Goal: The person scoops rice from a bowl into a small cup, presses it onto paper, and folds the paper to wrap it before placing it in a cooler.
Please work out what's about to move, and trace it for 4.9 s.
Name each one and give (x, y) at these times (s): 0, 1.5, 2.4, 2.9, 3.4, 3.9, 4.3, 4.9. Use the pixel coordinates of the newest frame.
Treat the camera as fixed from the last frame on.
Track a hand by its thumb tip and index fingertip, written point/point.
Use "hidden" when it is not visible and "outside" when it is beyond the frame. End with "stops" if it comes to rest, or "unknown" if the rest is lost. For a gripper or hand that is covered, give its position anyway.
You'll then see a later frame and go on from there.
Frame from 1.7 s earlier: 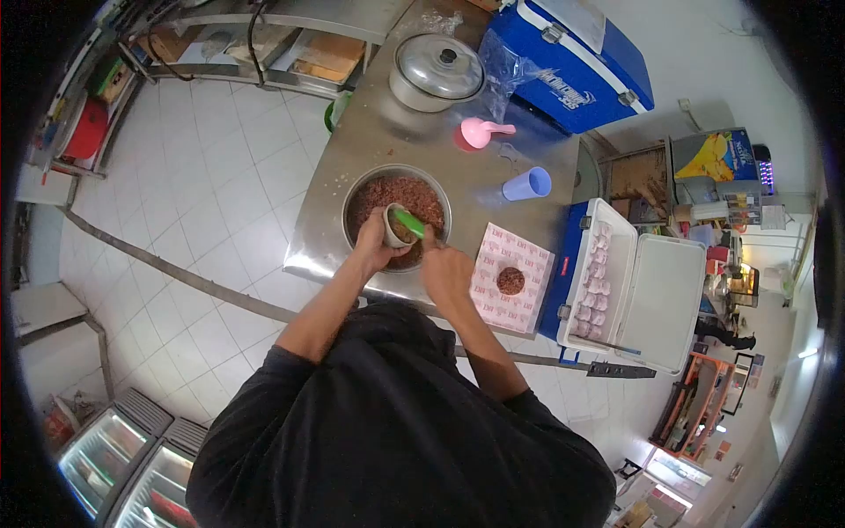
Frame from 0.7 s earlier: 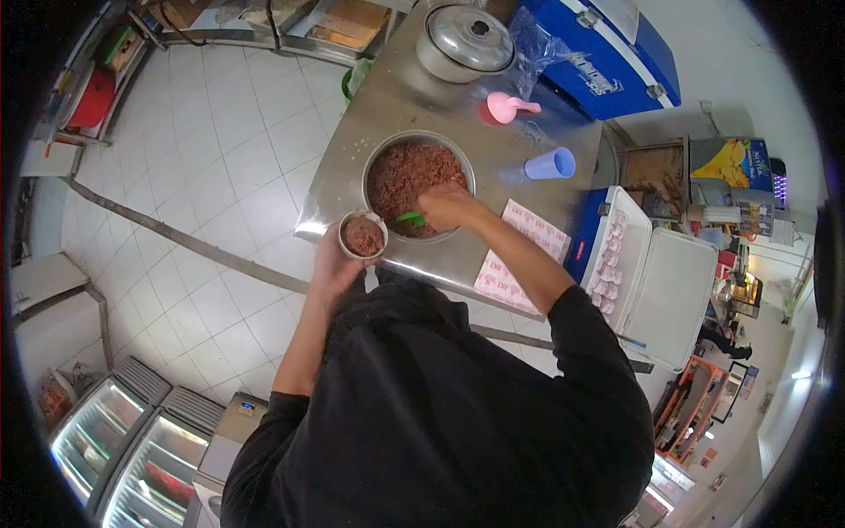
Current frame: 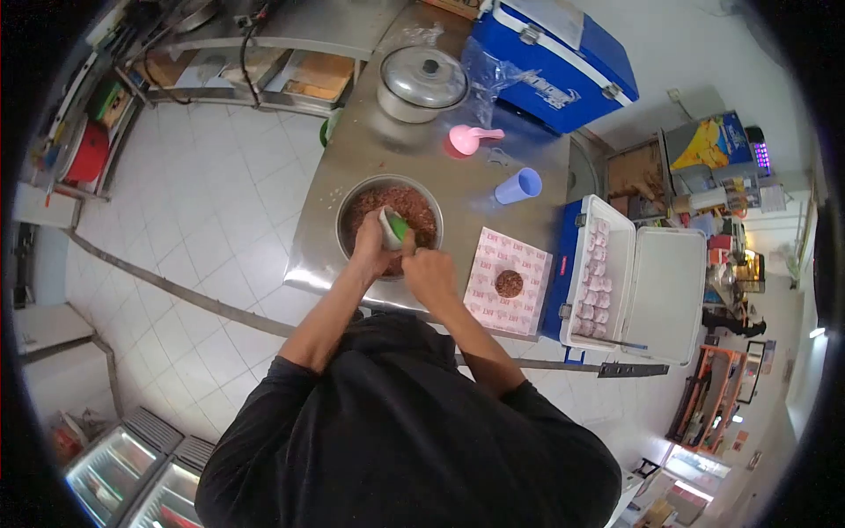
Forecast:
small white cup: (388, 230) (373, 231) (350, 213) (410, 229) (458, 237) stops
green rice paddle: (400, 228) (388, 218) (399, 215) (389, 255) stops
left hand: (379, 209)/(394, 206) (356, 211)/(373, 206) (324, 203)/(344, 195) (369, 202)/(382, 208) (413, 223)/(415, 206) (496, 315)/(499, 301) (498, 306)/(499, 298) (517, 310)/(522, 295)
right hand: (412, 259)/(411, 232) (404, 233)/(401, 241) (407, 233)/(399, 244) (392, 249)/(451, 207) (453, 249)/(496, 225) (521, 316)/(521, 310) (526, 309)/(524, 303) (536, 266)/(538, 261)

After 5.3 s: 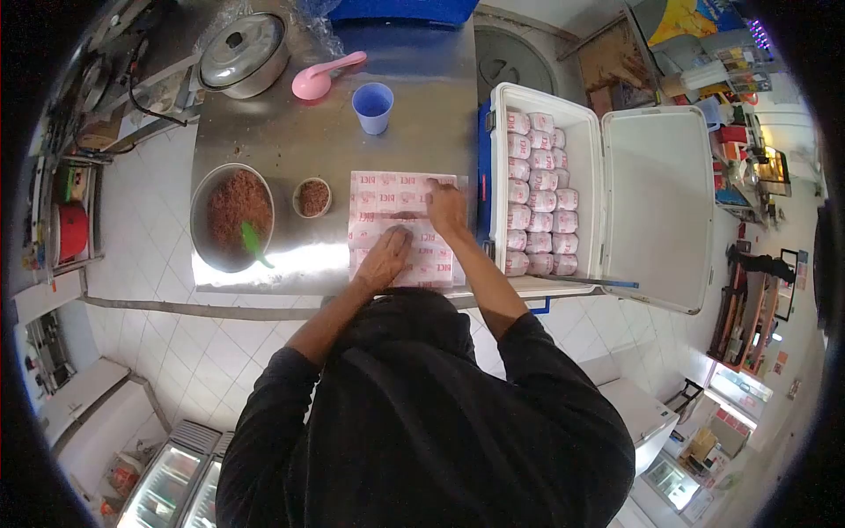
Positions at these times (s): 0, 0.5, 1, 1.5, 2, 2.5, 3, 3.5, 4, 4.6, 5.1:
pink printed wrapper with rice portion: (403, 220) (400, 219) (403, 230) (406, 234) (405, 226) (397, 231) (430, 246) (574, 193) (561, 172) (567, 180) (567, 180)
left hand: (407, 264)/(409, 235) (401, 255)/(407, 235) (397, 254)/(401, 241) (386, 252)/(389, 236) (386, 224)/(390, 209) (391, 251)/(390, 234) (426, 236)/(435, 244) (520, 213)/(516, 210) (368, 279)/(377, 274) (329, 263)/(340, 260) (304, 197)/(326, 190)
right hand: (426, 199)/(433, 183) (426, 198)/(431, 184) (420, 244)/(416, 238) (424, 249)/(426, 238) (425, 216)/(425, 210) (388, 242)/(411, 224) (422, 266)/(444, 239) (578, 204)/(588, 183) (567, 175)/(563, 170) (324, 132)/(320, 115) (328, 224)/(325, 212)

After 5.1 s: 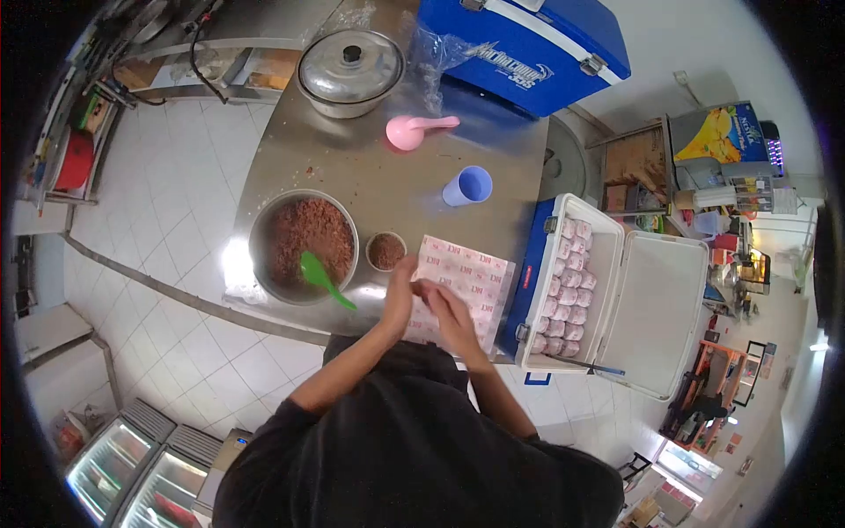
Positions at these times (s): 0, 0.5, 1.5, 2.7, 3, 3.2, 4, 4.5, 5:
small white cup: (385, 252) (385, 252) (436, 312) (265, 326) (265, 292) (268, 286) stops
green rice paddle: (318, 275) (318, 275) (318, 275) (314, 271) (300, 273) (300, 274) (290, 271) (299, 268) (301, 268)
left hand: (403, 261)/(415, 255) (462, 282)/(463, 277) (439, 300)/(452, 299) (236, 323)/(249, 313) (244, 281)/(255, 276) (262, 285)/(258, 279) (265, 284)/(253, 266) stops
right hand: (430, 297)/(421, 281) (485, 331)/(465, 307) (462, 355)/(501, 322) (332, 298)/(333, 290) (305, 276)/(310, 271) (301, 275)/(303, 267) (292, 289)/(289, 270) (303, 281)/(303, 268) (305, 281)/(309, 276)

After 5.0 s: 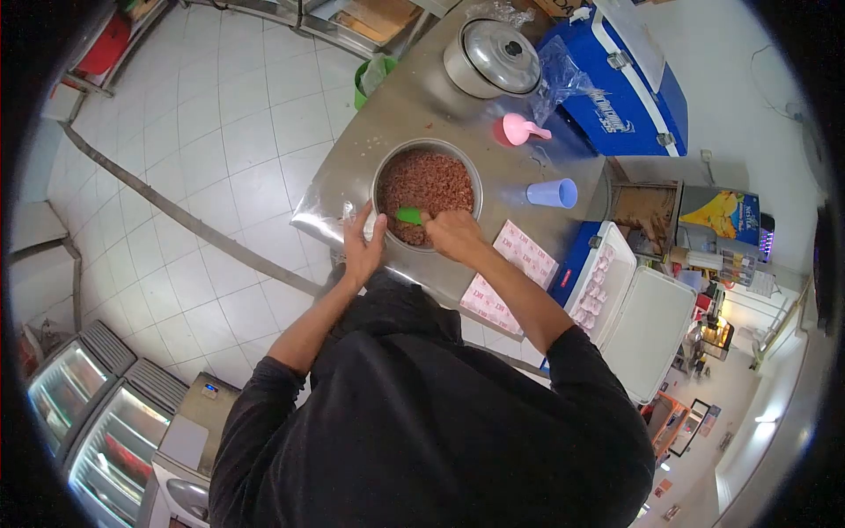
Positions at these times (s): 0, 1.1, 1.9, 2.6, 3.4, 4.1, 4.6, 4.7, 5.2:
small white cup: (370, 226) (424, 190) (414, 188) (392, 182) (478, 230) stops
green rice paddle: (411, 215) (436, 191) (423, 198) (422, 221) stops
left hand: (383, 218)/(369, 202) (410, 169)/(426, 176) (410, 169)/(429, 171) (388, 163)/(415, 163) (492, 302)/(491, 294) (509, 318)/(509, 296) (514, 269)/(514, 268) (528, 268)/(527, 263) (519, 300)/(530, 291)
right hand: (435, 228)/(435, 224) (438, 227)/(449, 207) (443, 219)/(439, 222) (441, 220)/(485, 182) (532, 292)/(540, 286) (516, 314)/(518, 310) (539, 293)/(540, 288) (537, 287)/(538, 282) (541, 269)/(545, 257)

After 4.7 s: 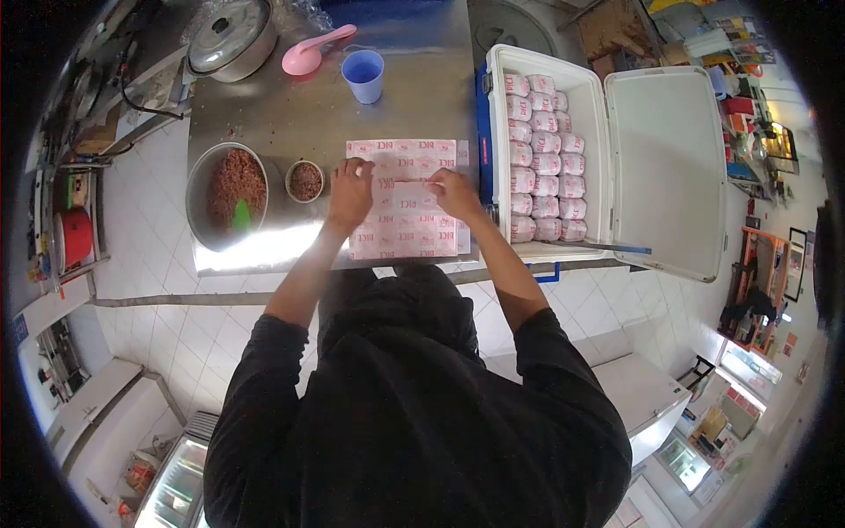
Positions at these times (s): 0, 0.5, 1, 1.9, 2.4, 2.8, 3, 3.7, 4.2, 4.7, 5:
small white cup: (305, 181) (305, 181) (305, 181) (305, 181) (305, 181) (305, 181) (305, 181) (305, 181) (305, 181) (306, 183) (364, 212)
pink printed wrapper with rice portion: (401, 193) (401, 192) (397, 185) (404, 189) (399, 197) (417, 201) (448, 215) (564, 122) (563, 112) stops
left hand: (375, 179)/(373, 175) (380, 224)/(384, 207) (400, 223)/(403, 199) (381, 188)/(376, 169) (385, 217)/(383, 192) (399, 202)/(409, 195) (444, 204)/(444, 197) (418, 213)/(405, 202) (332, 265)/(342, 257) (288, 225)/(304, 221) (346, 187)/(372, 189)
right hand: (430, 188)/(434, 180) (430, 163)/(429, 145) (411, 170)/(410, 165) (432, 169)/(436, 160) (395, 212)/(416, 186) (408, 213)/(427, 195) (444, 237)/(457, 210) (566, 124)/(563, 112) (536, 98)/(532, 93) (300, 205)/(316, 151) (348, 243)/(384, 188)

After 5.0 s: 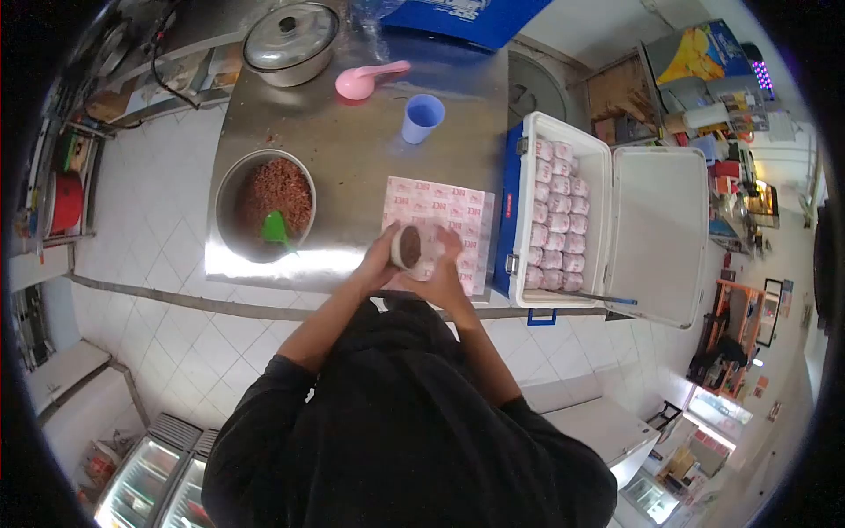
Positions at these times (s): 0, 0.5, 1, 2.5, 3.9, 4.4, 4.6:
small white cup: (405, 247) (434, 245) (288, 306) (225, 243) stops
green rice paddle: (276, 230) (276, 230) (277, 230) (267, 218) (261, 212) (285, 226) (293, 229)
left hand: (397, 221)/(416, 227) (445, 251)/(433, 227) (264, 302)/(273, 294) (228, 237)/(221, 226) stops
right hand: (400, 275)/(439, 230) (481, 309)/(500, 294) (292, 257)/(298, 249) (243, 232)/(255, 235) (239, 219)/(248, 212) (270, 233)/(276, 231) (274, 228)/(278, 228)

